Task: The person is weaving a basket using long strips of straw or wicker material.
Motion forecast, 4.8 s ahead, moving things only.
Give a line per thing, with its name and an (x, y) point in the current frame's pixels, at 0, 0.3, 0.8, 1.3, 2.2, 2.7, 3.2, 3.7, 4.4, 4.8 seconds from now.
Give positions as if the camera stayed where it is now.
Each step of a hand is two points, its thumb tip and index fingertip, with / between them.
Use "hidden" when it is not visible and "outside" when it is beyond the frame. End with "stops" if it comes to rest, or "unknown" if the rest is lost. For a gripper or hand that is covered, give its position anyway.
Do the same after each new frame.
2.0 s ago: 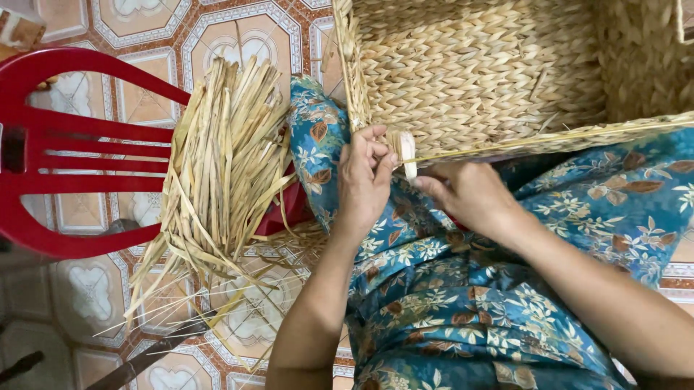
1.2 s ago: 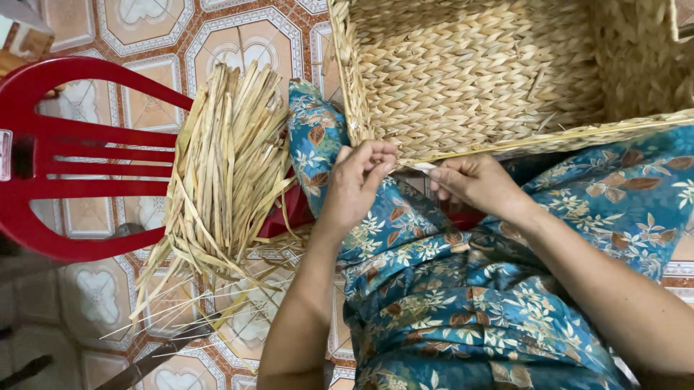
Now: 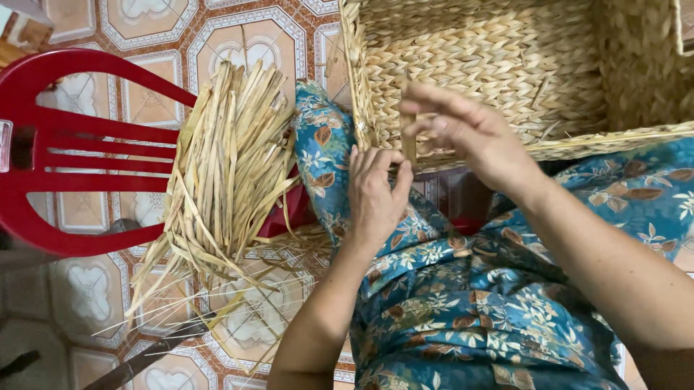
short flat straw strip: (409, 128) (404, 140) (412, 142) (407, 148) (414, 148) (413, 150) (414, 149) (414, 149) (420, 200) (432, 199)
left hand: (407, 164)/(398, 164) (401, 162)/(396, 162) (416, 169)/(401, 159) (412, 171)/(395, 159) (412, 160)/(404, 160) (407, 160)/(401, 160) (410, 159)/(403, 159) (411, 159)/(403, 159) (405, 171)/(406, 158) (404, 173)/(412, 163)
right hand: (429, 129)/(409, 113) (422, 132)/(393, 122) (420, 130)/(409, 127) (414, 137)/(406, 135) (423, 156)/(428, 151) (430, 179)/(421, 177) (424, 171)/(421, 177) (424, 171)/(422, 178) (422, 193)/(420, 207) (429, 198)/(432, 219)

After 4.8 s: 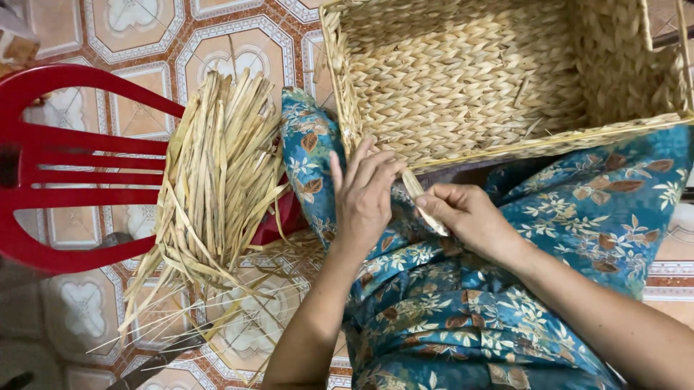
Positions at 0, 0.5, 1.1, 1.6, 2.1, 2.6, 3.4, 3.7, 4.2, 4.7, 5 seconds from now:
short flat straw strip: (422, 200) (398, 142) (402, 156) (401, 154) (403, 159) (404, 160) (415, 159) (425, 178) (426, 174) (427, 179) (415, 152)
left hand: (394, 176)/(401, 166) (399, 159)/(394, 171) (418, 174)/(398, 168) (413, 174)/(393, 160) (413, 174)/(393, 158) (409, 174)/(391, 158) (401, 157)/(397, 163) (405, 157)/(396, 162) (410, 164)/(407, 158) (416, 160)/(407, 162) (413, 165)/(408, 161)
right hand: (419, 200)/(424, 220) (423, 140)/(397, 124) (417, 142)/(413, 133) (414, 145)/(410, 133) (421, 158)/(419, 148) (417, 159)/(421, 156) (423, 173)/(420, 180) (440, 192)/(438, 198) (433, 181)/(437, 199) (431, 185)/(428, 204) (426, 146)/(413, 160)

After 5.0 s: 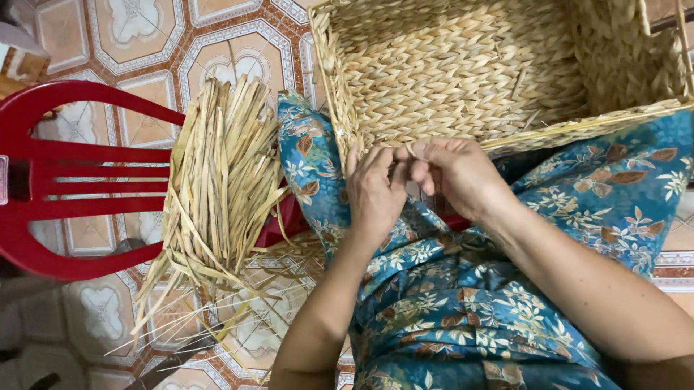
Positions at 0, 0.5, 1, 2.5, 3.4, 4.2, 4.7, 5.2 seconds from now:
short flat straw strip: (410, 151) (398, 148) (407, 160) (412, 160) (420, 168) (426, 173) (415, 151) (413, 146)
left hand: (409, 163)/(403, 159) (407, 160)/(398, 164) (415, 173)/(400, 155) (410, 163)/(399, 163) (411, 156)/(402, 153) (410, 169)/(418, 155) (412, 161)/(413, 159) (415, 158)/(410, 163)
right hand: (421, 144)/(408, 158) (420, 160)/(398, 145) (415, 154)/(404, 145) (419, 161)/(422, 155) (431, 175)/(430, 180) (434, 184)/(430, 198) (445, 144)/(433, 135) (428, 155)/(413, 142)

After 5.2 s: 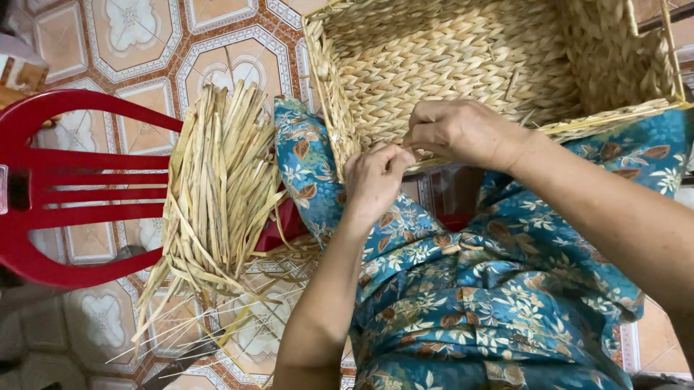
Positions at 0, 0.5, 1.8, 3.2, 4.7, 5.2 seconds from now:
woven rectangular basket: (483, 73) (483, 74) (482, 71) (484, 70) (484, 74) (463, 65)
short flat straw strip: (406, 146) (410, 159) (420, 157) (428, 166) (423, 168) (409, 160)
left hand: (409, 158)/(404, 163) (421, 166)/(405, 164) (415, 155)/(413, 148) (413, 158)/(411, 152) (418, 161)/(418, 159) (409, 158)/(402, 164)
right hand: (421, 155)/(406, 142) (422, 154)/(418, 144) (444, 175)/(439, 174) (441, 171)/(438, 178) (459, 178)/(450, 186) (557, 351)/(522, 344)

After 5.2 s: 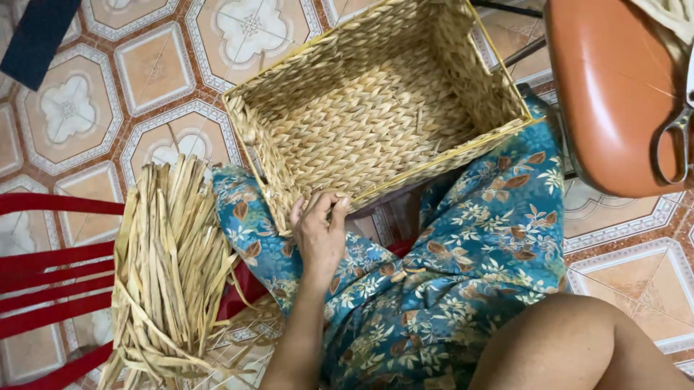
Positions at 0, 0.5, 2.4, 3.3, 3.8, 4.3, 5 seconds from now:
long pale straw strip: hidden hidden outside (375, 254) (345, 241) (351, 250) (344, 252)
metal scissors with dark handles: (683, 117) (683, 117) (683, 117) outside outside (666, 154) (554, 196)
left hand: (346, 200)/(342, 206) (347, 203)/(344, 205) (345, 204)/(340, 210) (370, 190)/(387, 182) (366, 214)/(382, 214) (377, 220)/(394, 221) (387, 241)/(393, 244)
right hand: (449, 371)/(431, 369) (509, 353)/(469, 346) outside outside outside unknown

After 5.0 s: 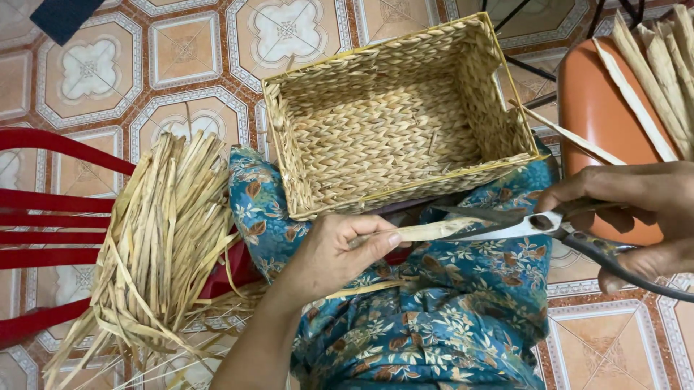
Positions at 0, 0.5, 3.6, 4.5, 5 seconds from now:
long pale straw strip: (352, 243) (348, 248) (461, 261) (454, 202) (453, 200)
metal scissors with dark handles: (553, 224) (537, 221) hidden hidden hidden
left hand: (396, 238)/(398, 245) (390, 243)/(393, 250) (379, 263)/(375, 261) (356, 200)/(359, 193) (365, 197)/(360, 195)
right hand: (600, 291)/(544, 207) (585, 276)/(527, 206) unknown

